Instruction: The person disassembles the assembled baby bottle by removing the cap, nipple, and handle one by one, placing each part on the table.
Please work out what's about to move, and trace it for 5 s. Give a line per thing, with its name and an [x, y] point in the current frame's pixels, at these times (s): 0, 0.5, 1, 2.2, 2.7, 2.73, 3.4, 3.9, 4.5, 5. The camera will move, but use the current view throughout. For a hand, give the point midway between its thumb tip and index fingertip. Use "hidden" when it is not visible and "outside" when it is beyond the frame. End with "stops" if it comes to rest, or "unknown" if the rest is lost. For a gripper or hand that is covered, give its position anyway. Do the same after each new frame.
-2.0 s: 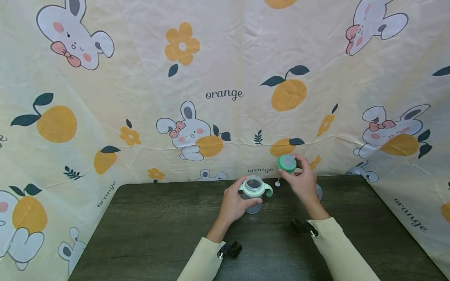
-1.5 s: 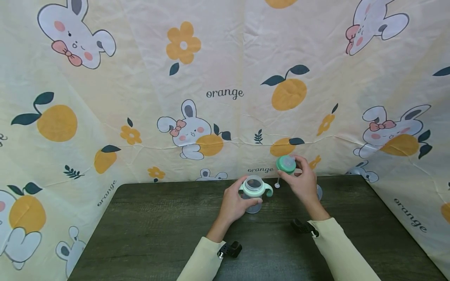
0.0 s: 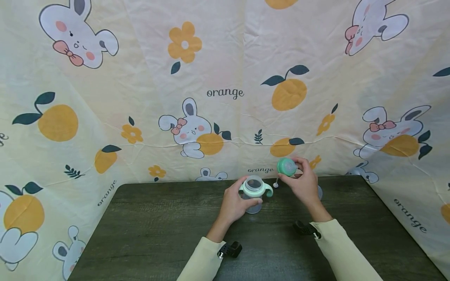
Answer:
green nipple collar with straw: [287, 167] [288, 170] [290, 174] [291, 188] [289, 196] [289, 197] [291, 201] stops
right hand: [286, 167] [287, 170] [288, 175] [287, 188] [285, 197] [285, 198] [290, 203] stops

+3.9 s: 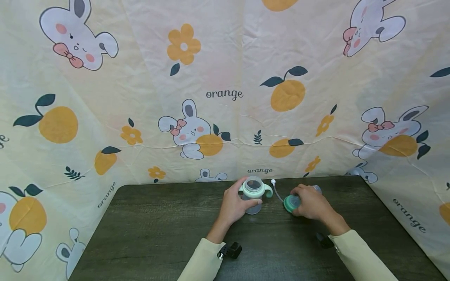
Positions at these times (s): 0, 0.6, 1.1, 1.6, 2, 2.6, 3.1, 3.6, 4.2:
right hand: [291, 205] [291, 205] [290, 204] [278, 190] [267, 190] stops

